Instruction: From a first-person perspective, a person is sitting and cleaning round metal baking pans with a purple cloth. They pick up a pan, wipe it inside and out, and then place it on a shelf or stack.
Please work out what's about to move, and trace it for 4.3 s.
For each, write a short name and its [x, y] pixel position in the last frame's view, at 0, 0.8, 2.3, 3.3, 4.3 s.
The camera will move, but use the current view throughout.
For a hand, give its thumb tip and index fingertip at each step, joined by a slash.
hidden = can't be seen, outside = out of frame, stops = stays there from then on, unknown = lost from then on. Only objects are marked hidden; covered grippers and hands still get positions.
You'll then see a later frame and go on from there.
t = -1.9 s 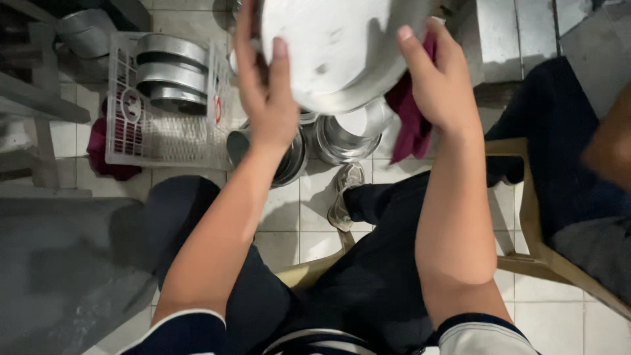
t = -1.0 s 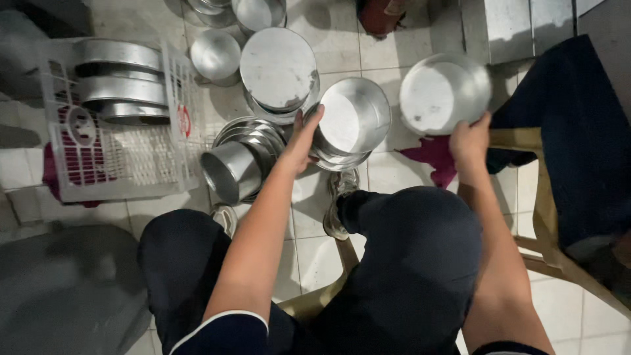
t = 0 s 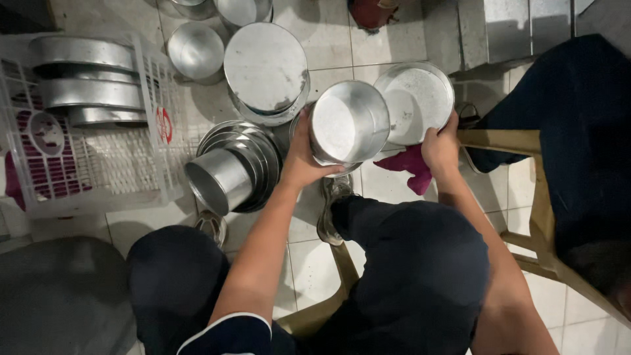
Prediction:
purple cloth: [410, 166] [403, 168] [384, 159] [484, 137] [285, 122]
wide round metal baking pan with dark spots: [108, 116] [108, 116] [108, 116] [108, 116] [95, 126]
nested deep round metal pans: [349, 122] [332, 117] [341, 128] [340, 143] [340, 143]
left hand: [344, 174]/[303, 111] [334, 163]/[296, 118] [340, 177]/[292, 120] [297, 190]/[268, 146] [105, 107]/[101, 109]
right hand: [436, 134]/[454, 114] [427, 138]/[445, 123] [394, 131]/[388, 121] [520, 145]/[526, 107] [298, 129]/[298, 131]

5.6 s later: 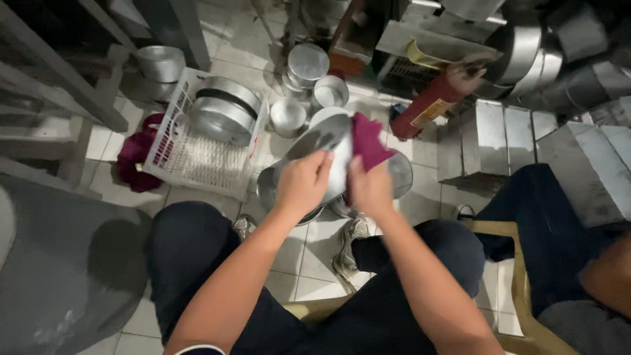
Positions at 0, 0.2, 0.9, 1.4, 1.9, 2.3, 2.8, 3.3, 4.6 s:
purple cloth: [369, 143] [349, 139] [351, 154] [328, 150] [382, 204] [351, 148] [332, 140] [343, 132] [329, 154]
wide round metal baking pan with dark spots: [320, 153] [314, 148] [308, 176] [325, 183] [342, 158] [323, 179] [305, 136] [318, 148] [334, 163]
left hand: [334, 161]/[328, 174] [328, 158]/[317, 177] [321, 161]/[302, 181] [298, 158]/[281, 183] [288, 139]/[292, 145] [313, 151]/[300, 175] [254, 117]/[273, 130] [271, 127]/[296, 143] [287, 153]/[296, 166]
right hand: [355, 163]/[354, 155] [343, 170]/[338, 158] [347, 159]/[349, 158] [347, 156]/[341, 166] [382, 156]/[372, 153] [353, 162]/[348, 170] [328, 183]/[333, 154] [335, 192]/[335, 152] [328, 213]/[320, 169]

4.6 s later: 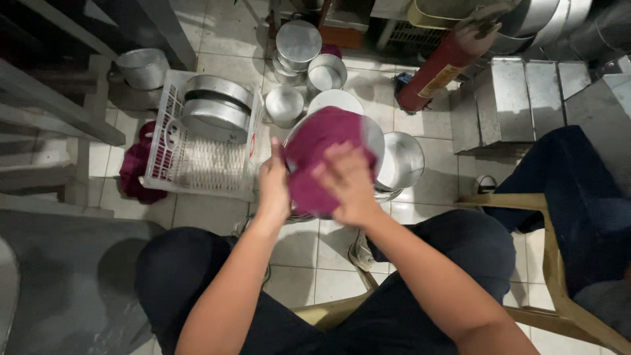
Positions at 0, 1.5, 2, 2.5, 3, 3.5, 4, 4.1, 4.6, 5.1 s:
purple cloth: [323, 153] [344, 195] [333, 175] [362, 143] [354, 142] [329, 168] [303, 199] [309, 204] [326, 165] [334, 171]
wide round metal baking pan with dark spots: [333, 156] [287, 198] [318, 137] [344, 163] [349, 165] [324, 171] [313, 157] [320, 161] [313, 160] [310, 149]
left hand: [279, 155]/[292, 165] [256, 152]/[244, 179] [294, 149]/[271, 129] [333, 186]/[305, 137] [331, 187]/[312, 135] [309, 173]/[295, 129] [305, 173]/[294, 127] [309, 176]/[299, 130] [307, 172]/[297, 128] [302, 157]/[284, 119]
right hand: [329, 217]/[316, 170] [342, 184]/[343, 207] [322, 195]/[332, 198] [350, 149]/[346, 150] [332, 173]/[331, 143] [329, 200]/[335, 191] [300, 211]/[302, 226] [303, 212]/[310, 235] [313, 205]/[316, 193] [358, 143]/[340, 154]

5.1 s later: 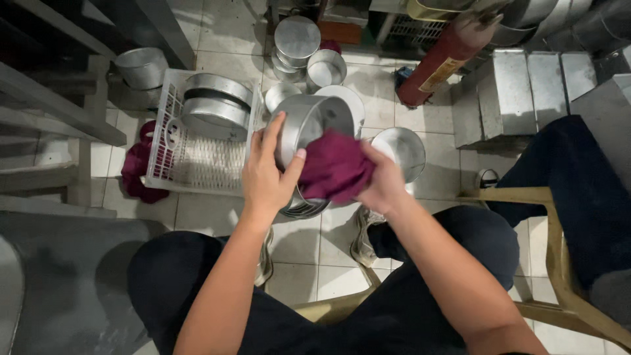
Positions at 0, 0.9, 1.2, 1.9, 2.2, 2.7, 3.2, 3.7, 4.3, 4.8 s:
purple cloth: [335, 168] [340, 138] [339, 156] [315, 187] [347, 147] [315, 200] [336, 139] [314, 151] [310, 191] [366, 166]
wide round metal baking pan with dark spots: [311, 146] [328, 159] [346, 178] [316, 164] [332, 184] [316, 155] [316, 143] [300, 130] [305, 137] [335, 187]
left hand: [302, 154]/[284, 116] [306, 164]/[292, 123] [321, 168]/[316, 136] [303, 160]/[294, 124] [314, 166]/[309, 139] [312, 165]/[301, 124] [306, 168]/[292, 122] [284, 162]/[267, 114] [265, 159]/[264, 110] [310, 159]/[302, 135]
right hand: [359, 139]/[341, 150] [329, 179]/[337, 167] [318, 200]/[312, 190] [316, 218]/[321, 216] [336, 186]/[336, 169] [314, 209]/[312, 219] [324, 189]/[325, 171] [311, 202]/[305, 180] [301, 231]/[292, 202] [359, 175]/[383, 190]

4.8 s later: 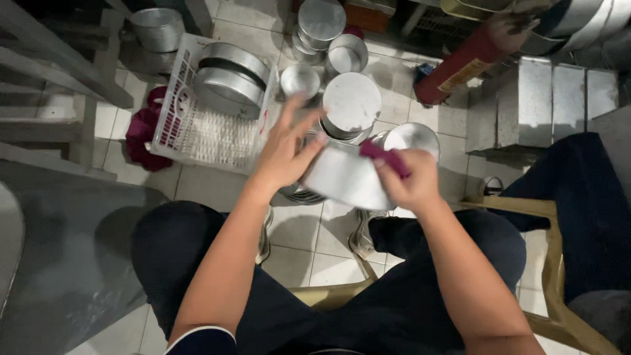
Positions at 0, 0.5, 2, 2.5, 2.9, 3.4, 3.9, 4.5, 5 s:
purple cloth: [385, 158] [338, 121] [388, 101] [369, 191] [388, 126] [356, 110] [370, 98] [375, 115] [455, 111]
wide round metal baking pan with dark spots: [350, 176] [335, 152] [331, 148] [352, 138] [346, 158] [334, 143] [337, 143] [348, 146] [402, 102]
left hand: [330, 143]/[323, 118] [317, 132]/[315, 157] [298, 129]/[286, 160] [288, 126]/[295, 134] [320, 133]/[305, 155] [297, 118]/[310, 137] [291, 113]/[305, 128] [297, 130]/[314, 136] [323, 100]/[353, 86]
right hand: [376, 166]/[399, 184] [341, 183]/[336, 169] [379, 123]/[367, 133] [390, 136]/[369, 131] [388, 129]/[382, 130] [365, 159]/[363, 119] [352, 156]/[357, 116] [344, 162]/[350, 120] [506, 120]/[493, 106]

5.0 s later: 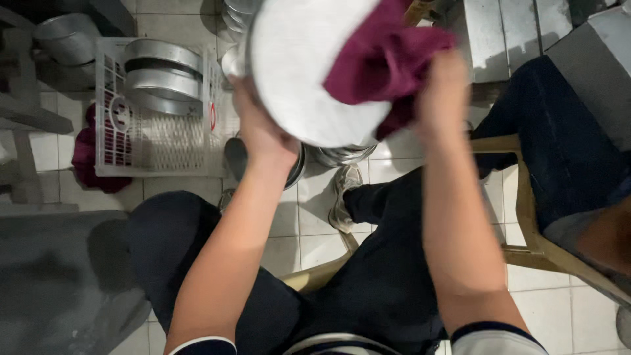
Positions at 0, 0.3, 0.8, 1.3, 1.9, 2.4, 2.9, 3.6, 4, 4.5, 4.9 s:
purple cloth: [386, 61] [495, 141] [471, 144] [425, 163] [416, 161] [413, 166] [421, 167] [427, 166] [435, 167] [423, 162] [389, 163]
wide round metal baking pan with dark spots: [323, 64] [438, 78] [489, 74] [436, 112] [425, 112] [424, 116] [431, 120] [440, 121] [451, 121] [426, 109] [360, 140]
nested deep round metal pans: [366, 113] [366, 113] [366, 113] [362, 118] [359, 119] [359, 121] [354, 119] [367, 123] [369, 127] [332, 72] [337, 85]
left hand: [232, 81]/[269, 57] [437, 127]/[391, 127] [342, 94]/[334, 76] [331, 127]/[325, 137] [351, 130]/[325, 128] [339, 141]/[329, 135] [334, 139]/[321, 140] [341, 134]/[329, 138] [338, 140]/[331, 137] [307, 101]/[298, 106] [309, 111]/[297, 115]
right hand: [438, 60]/[424, 47] [563, 49]/[484, 47] [519, 112]/[504, 95] [453, 121]/[450, 130] [433, 128]/[446, 137] [436, 132]/[443, 147] [450, 134]/[445, 145] [454, 135]/[450, 150] [464, 140]/[466, 156] [440, 132]/[446, 138] [394, 144]/[390, 129]

